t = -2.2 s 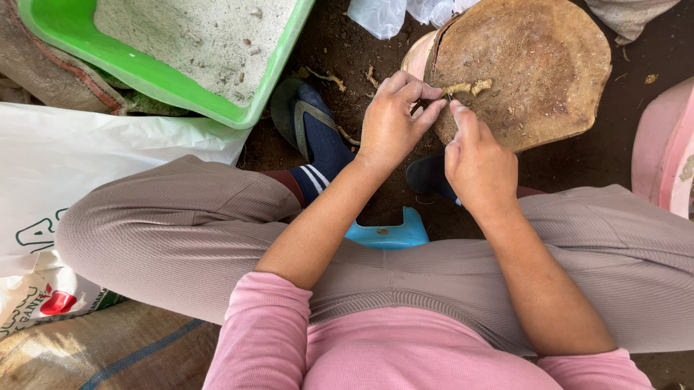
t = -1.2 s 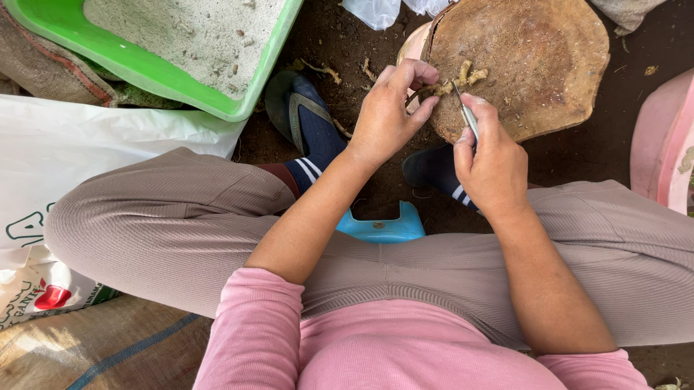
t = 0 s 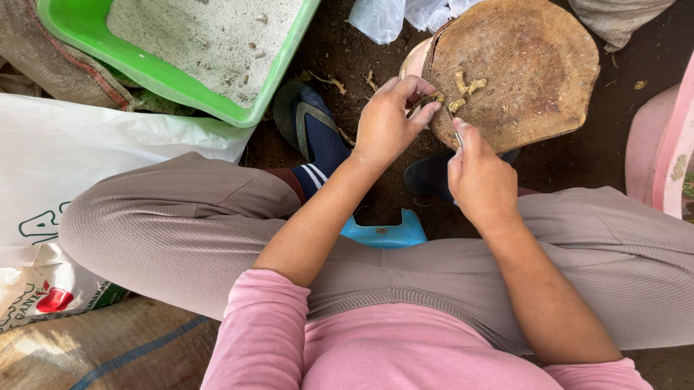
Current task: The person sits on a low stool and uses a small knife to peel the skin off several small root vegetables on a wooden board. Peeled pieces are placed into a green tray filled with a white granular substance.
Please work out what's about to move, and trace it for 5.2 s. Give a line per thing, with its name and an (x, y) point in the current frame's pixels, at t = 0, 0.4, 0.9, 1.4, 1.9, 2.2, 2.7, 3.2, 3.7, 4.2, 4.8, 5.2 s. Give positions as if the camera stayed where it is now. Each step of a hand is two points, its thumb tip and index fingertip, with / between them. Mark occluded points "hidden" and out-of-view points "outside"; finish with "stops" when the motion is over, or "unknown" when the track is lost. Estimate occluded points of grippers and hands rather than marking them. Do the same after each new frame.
small silver utility knife with blue end: (458, 135) (503, 123) (537, 130) (537, 143) (550, 149) (552, 161) (571, 153) (500, 128) (452, 131) (453, 130) (465, 130) (473, 128)
knobbly tan root with thin stem: (432, 99) (449, 99) (480, 119) (481, 125) (491, 123) (503, 133) (504, 140) (454, 100) (441, 98) (440, 101) (435, 110) (438, 108)
left hand: (436, 109)/(428, 95) (437, 99)/(446, 88) (469, 128)/(475, 115) (470, 135)/(473, 125) (467, 125)/(473, 115) (486, 147)/(491, 124) (489, 151)/(494, 134) (450, 111)/(449, 103) (431, 106)/(426, 102) (434, 109)/(429, 105) (430, 123)/(429, 108) (433, 120)/(424, 115)
right hand: (458, 151)/(459, 121) (484, 126)/(484, 108) (500, 126)/(498, 118) (491, 133)/(498, 129) (505, 150)/(532, 129) (509, 134)/(520, 128) (532, 133)/(527, 127) (491, 137)/(506, 111) (449, 144)/(453, 114) (451, 143)/(452, 112) (464, 142)/(466, 114) (470, 139)/(474, 111)

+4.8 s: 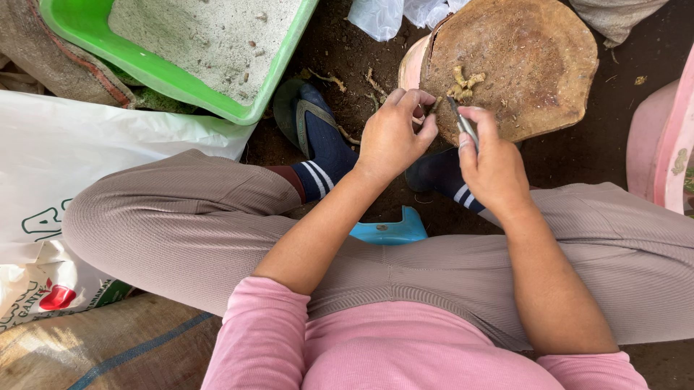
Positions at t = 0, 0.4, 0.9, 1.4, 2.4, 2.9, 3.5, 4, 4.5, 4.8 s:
small silver utility knife with blue end: (465, 126) (472, 124) (462, 122) (457, 128) (455, 131) (454, 131) (460, 133) (529, 126) (521, 120) (548, 96)
knobbly tan root with thin stem: (435, 106) (438, 104) (433, 107) (437, 106) (438, 103) (434, 105) (424, 106) (486, 122) (481, 121) (445, 85)
left hand: (430, 119)/(428, 105) (433, 117)/(423, 112) (432, 123)/(423, 101) (424, 121)/(419, 115) (427, 113)/(423, 106) (428, 116)/(422, 103) (423, 108)/(417, 102) (471, 126)/(477, 125) (467, 127)/(469, 134) (441, 91)/(431, 89)
right hand: (464, 138)/(465, 110) (470, 135)/(473, 107) (460, 136)/(462, 107) (455, 138)/(455, 110) (452, 142)/(453, 114) (451, 140)/(452, 111) (460, 148)/(463, 116) (493, 127)/(493, 115) (488, 126)/(496, 129) (514, 94)/(526, 108)

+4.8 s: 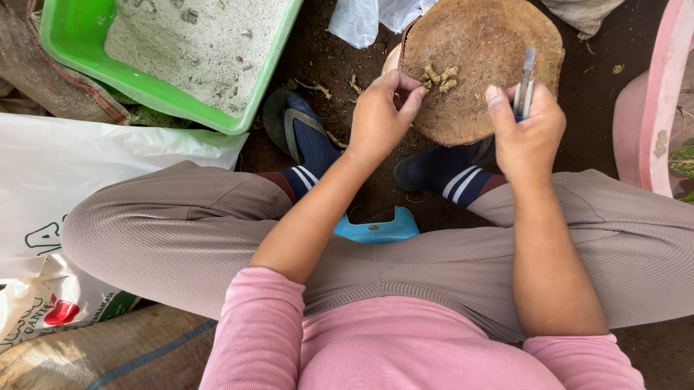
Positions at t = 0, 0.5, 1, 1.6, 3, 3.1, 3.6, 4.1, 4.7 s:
small silver utility knife with blue end: (524, 89) (463, 84) (501, 74) (520, 73) (500, 101) (528, 108) (536, 118) (520, 129) (487, 122)
long curved tan root with green stem: hidden hidden hidden hidden (390, 97) (414, 118) (445, 127) (452, 131) (438, 152)
small bunch of cut root pieces: (441, 78) (441, 81) (480, 75) (490, 68) (493, 62) stops
left hand: (421, 92)/(412, 91) (431, 99)/(430, 66) (470, 88)/(468, 64) (474, 90)/(474, 54) (385, 108)/(396, 114) (410, 132)/(420, 134) (447, 127)/(450, 147) (460, 131)/(451, 139) (437, 118)/(452, 145)
right hand: (491, 89)/(504, 102) (446, 99)/(458, 64) (481, 90)/(491, 66) (501, 88)/(509, 63) (463, 111)/(473, 71) (486, 109)/(495, 72) (494, 117)/(495, 99) (469, 126)/(470, 122) (494, 130)/(504, 66)

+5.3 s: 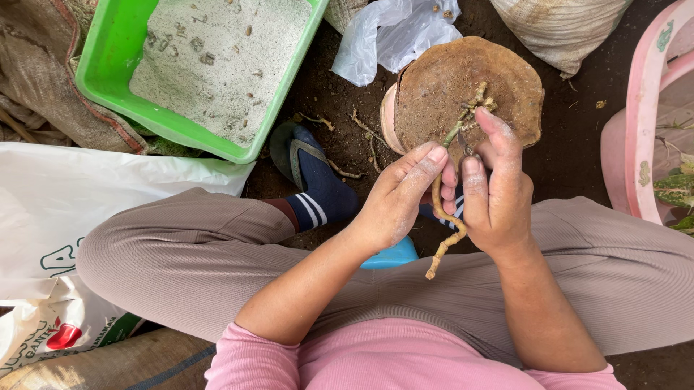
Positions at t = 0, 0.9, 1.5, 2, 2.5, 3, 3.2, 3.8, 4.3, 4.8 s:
small silver utility knife with blue end: (468, 152) (444, 136) (468, 137) (501, 148) (489, 146) (449, 150) (442, 152) (433, 152) (430, 154) (439, 152)
long curved tan root with green stem: (437, 190) (430, 170) (423, 173) (444, 149) (432, 137) (404, 138) stops
left hand: (435, 153)/(449, 181) (434, 140)/(438, 158) (428, 145)/(438, 160) (451, 155)/(449, 154) (435, 145)/(433, 135) (414, 138)/(406, 131) (413, 136)/(404, 133) (414, 137)/(405, 135) (414, 138)/(404, 136) (406, 145)/(407, 134)
right hand: (471, 164)/(482, 116) (445, 138)/(453, 129) (469, 123)/(458, 107) (478, 137)/(467, 124) (482, 155)/(495, 133) (447, 165)/(452, 135) (442, 166)/(442, 138) (435, 167)/(433, 139) (432, 169)/(430, 139) (441, 165)/(439, 140)

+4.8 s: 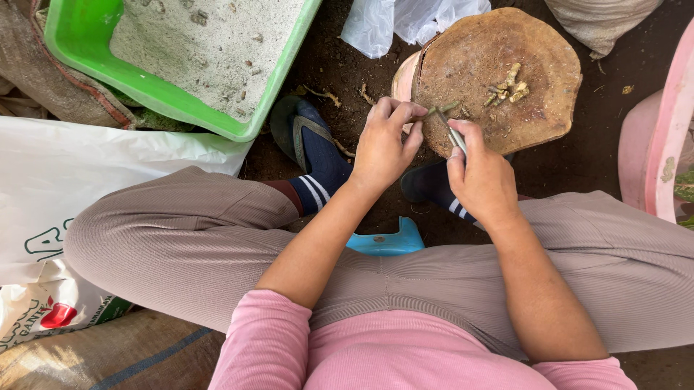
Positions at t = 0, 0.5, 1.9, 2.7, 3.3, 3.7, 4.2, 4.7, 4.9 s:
small silver utility knife with blue end: (454, 135) (470, 132) (448, 132) (451, 134) (451, 138) (454, 139) (452, 139) (448, 139) (454, 145)
long curved tan root with green stem: (420, 118) (431, 111) (429, 108) (427, 112) (416, 131) stops
left hand: (420, 126)/(422, 114) (427, 120)/(426, 112) (425, 114)/(426, 108) (420, 120)/(422, 111) (424, 138)/(411, 128) (421, 127)/(411, 120) (420, 126)/(416, 114) stops
right hand: (455, 150)/(455, 122) (469, 147)/(473, 118) (448, 151)/(449, 122) (453, 146)/(451, 117) (451, 150)/(450, 121) (454, 150)/(453, 119) (453, 151)/(449, 121) (451, 152)/(448, 123) (454, 157)/(454, 128)

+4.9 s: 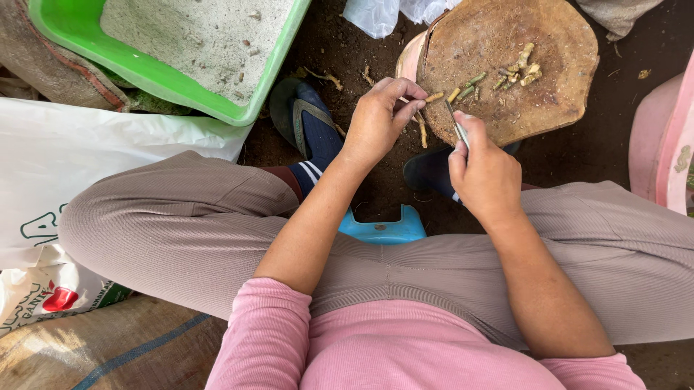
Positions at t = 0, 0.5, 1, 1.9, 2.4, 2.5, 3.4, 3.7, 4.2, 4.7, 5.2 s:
small silver utility knife with blue end: (460, 131) (456, 123) (446, 118) (468, 123) (459, 123) (457, 124) (455, 128) (456, 129) (469, 128) (458, 128) (453, 129)
long curved tan root with green stem: (419, 112) (426, 109) (429, 112) (435, 97) (435, 109) (434, 109) (434, 115) (435, 115) (436, 105) stops
left hand: (422, 105)/(420, 96) (427, 99)/(423, 90) (429, 99)/(424, 90) (441, 110)/(426, 94) (435, 112)/(424, 103) (435, 111)/(425, 103) (434, 110)/(429, 101) (437, 112)/(426, 109) (432, 122)/(422, 114) (430, 115)/(421, 110) (429, 113)/(420, 110)
right hand: (460, 144)/(460, 113) (454, 133)/(453, 105) (446, 137)/(446, 102) (464, 135)/(469, 105) (457, 133)/(456, 107) (455, 135)/(453, 109) (456, 135)/(451, 111) (457, 137)/(453, 113) (465, 138)/(468, 112) (456, 138)/(454, 112) (454, 136)/(451, 111)

